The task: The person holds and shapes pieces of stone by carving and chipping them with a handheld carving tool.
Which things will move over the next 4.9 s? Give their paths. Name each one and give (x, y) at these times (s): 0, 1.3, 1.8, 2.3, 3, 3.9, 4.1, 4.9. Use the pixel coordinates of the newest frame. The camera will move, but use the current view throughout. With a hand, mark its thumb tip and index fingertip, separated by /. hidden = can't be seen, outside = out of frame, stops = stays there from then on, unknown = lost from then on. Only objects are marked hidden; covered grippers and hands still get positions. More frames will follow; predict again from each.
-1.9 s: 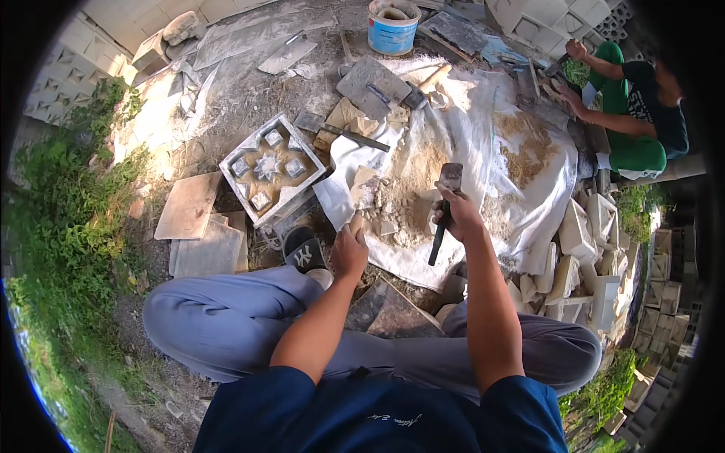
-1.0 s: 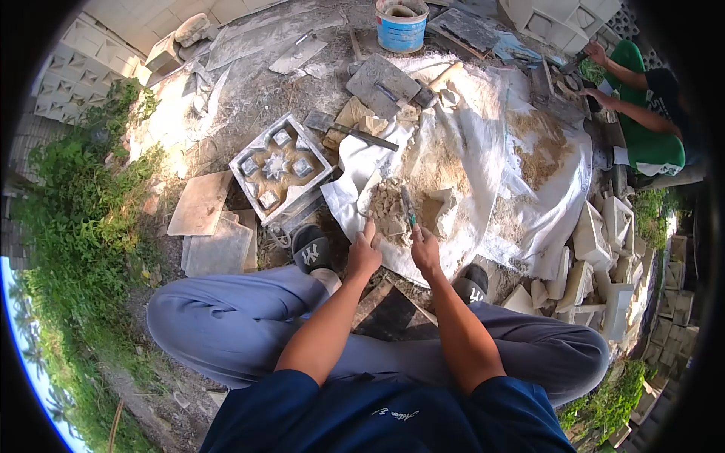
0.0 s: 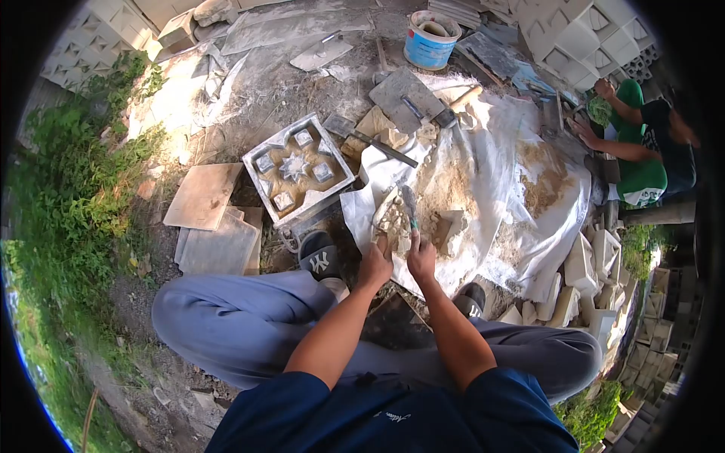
hatchet-like carving tool with teal neck: (412, 221) (408, 232) (409, 236) (406, 230) (414, 239) (416, 227) (423, 215) (414, 225)
right hand: (411, 232)/(411, 248) (409, 240)/(413, 253) (413, 243)/(417, 258) (411, 241)/(414, 257) (417, 248)/(423, 258) (417, 235)/(416, 255) (424, 226)/(421, 246) (416, 234)/(417, 255)

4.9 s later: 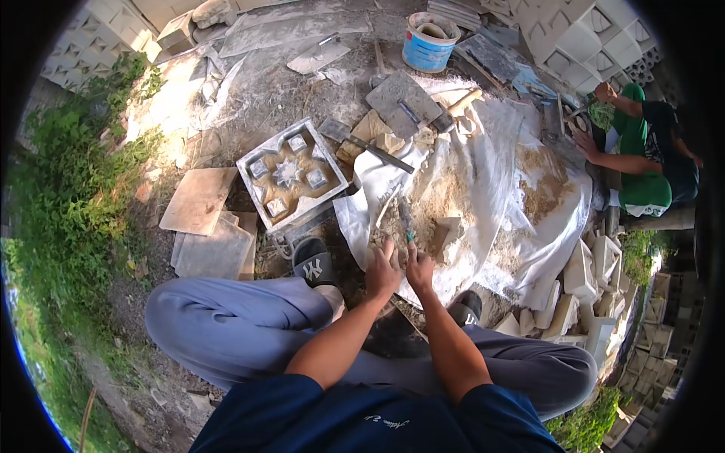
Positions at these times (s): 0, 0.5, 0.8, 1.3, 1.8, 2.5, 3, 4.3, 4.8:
right hand: (410, 242)/(411, 263) (411, 241)/(411, 260) (408, 233)/(406, 246) (407, 238)/(409, 255) (407, 243)/(408, 260) (413, 248)/(415, 264) (408, 248)/(411, 261) stops

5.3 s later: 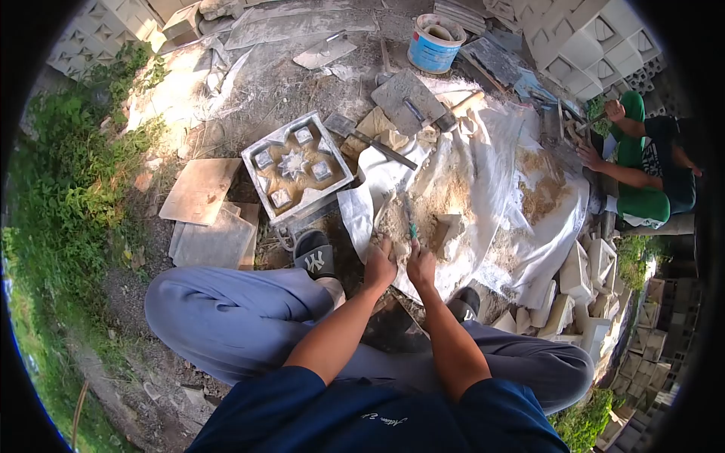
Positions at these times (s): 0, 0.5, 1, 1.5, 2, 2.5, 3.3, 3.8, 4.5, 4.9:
hatchet-like carving tool with teal neck: (412, 229) (416, 228) (407, 238) (411, 229) (406, 219) (412, 227) (410, 230) (418, 220) (429, 209) (430, 203)
right hand: (415, 240)/(413, 255) (416, 239)/(412, 252) (411, 247)/(410, 262) (412, 239)/(410, 257) (406, 232)/(406, 246) (412, 237)/(410, 248) (410, 240)/(409, 253) (422, 227)/(420, 243) (425, 221)/(419, 234) (427, 216)/(422, 228)

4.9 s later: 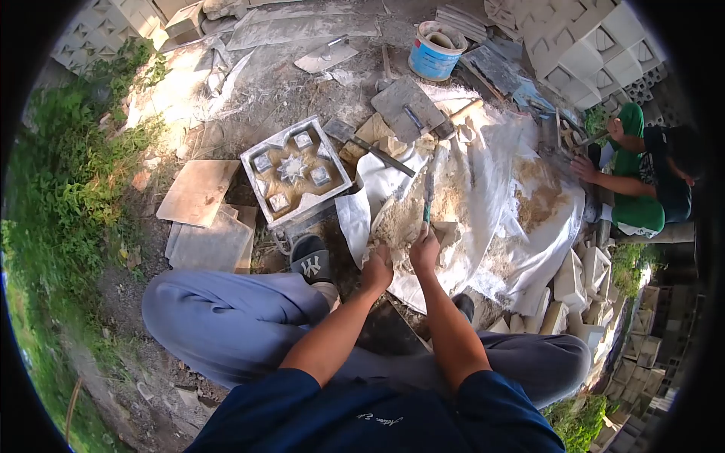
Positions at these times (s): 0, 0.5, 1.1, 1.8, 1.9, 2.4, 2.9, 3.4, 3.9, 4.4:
hatchet-like carving tool with teal neck: (427, 211) (416, 223) (423, 215) (419, 215) (420, 216) (413, 227) (405, 220) (411, 213) (402, 226) (399, 226)
right hand: (424, 223)/(418, 235) (419, 232)/(417, 246) (420, 229)/(414, 245) (417, 228)/(412, 242) (415, 229)/(411, 244) (417, 237)/(414, 253) (408, 229)/(407, 247) (409, 226)/(404, 242) (403, 233)/(406, 251) (402, 237)/(403, 254)

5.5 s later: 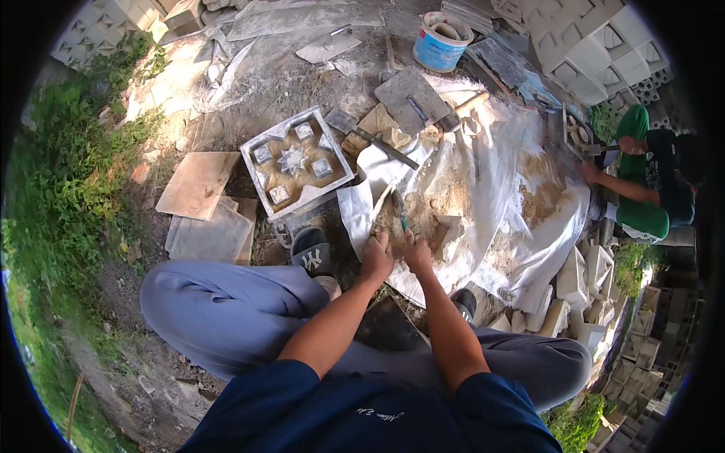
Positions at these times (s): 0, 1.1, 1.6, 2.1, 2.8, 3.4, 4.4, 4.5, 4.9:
hatchet-like carving tool with teal neck: (404, 222) (446, 226) (432, 228) (410, 238) (405, 248) (409, 234) (411, 242) (411, 237) (413, 235)
beige stone piece with raised rim: (389, 213) (393, 229) (394, 226) (384, 232) stops
left hand: (389, 246)/(382, 229) (391, 264)/(377, 256) (392, 266)/(384, 250) (384, 259)/(375, 268) (385, 263)/(377, 266) (384, 262)/(379, 257) stops
right hand: (407, 228)/(412, 249) (449, 234)/(444, 257) (430, 242)/(426, 262) (414, 247)/(423, 260) (413, 256)/(419, 265) (417, 244)/(421, 254) (416, 249)/(425, 261) (416, 246)/(422, 260) (418, 242)/(424, 257)

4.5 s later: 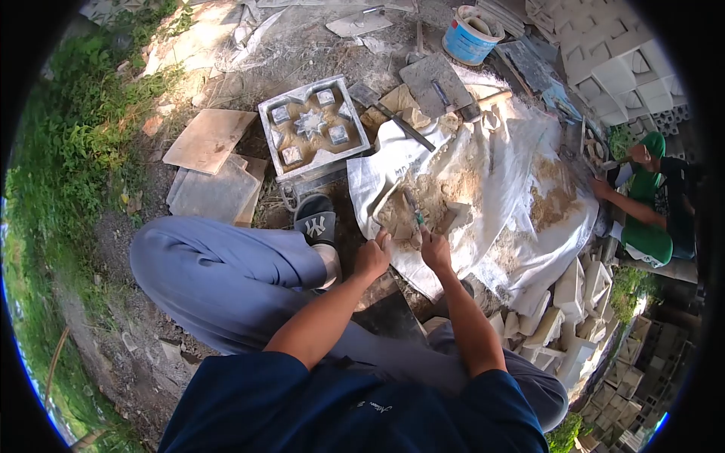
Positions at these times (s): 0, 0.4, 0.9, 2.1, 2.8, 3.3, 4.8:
beige stone piece with raised rim: (392, 212) (392, 211) (394, 197) (395, 205) stops
left hand: (390, 238)/(384, 233) (388, 238)/(383, 233) (390, 219)/(381, 225) (395, 225)/(390, 224) stops

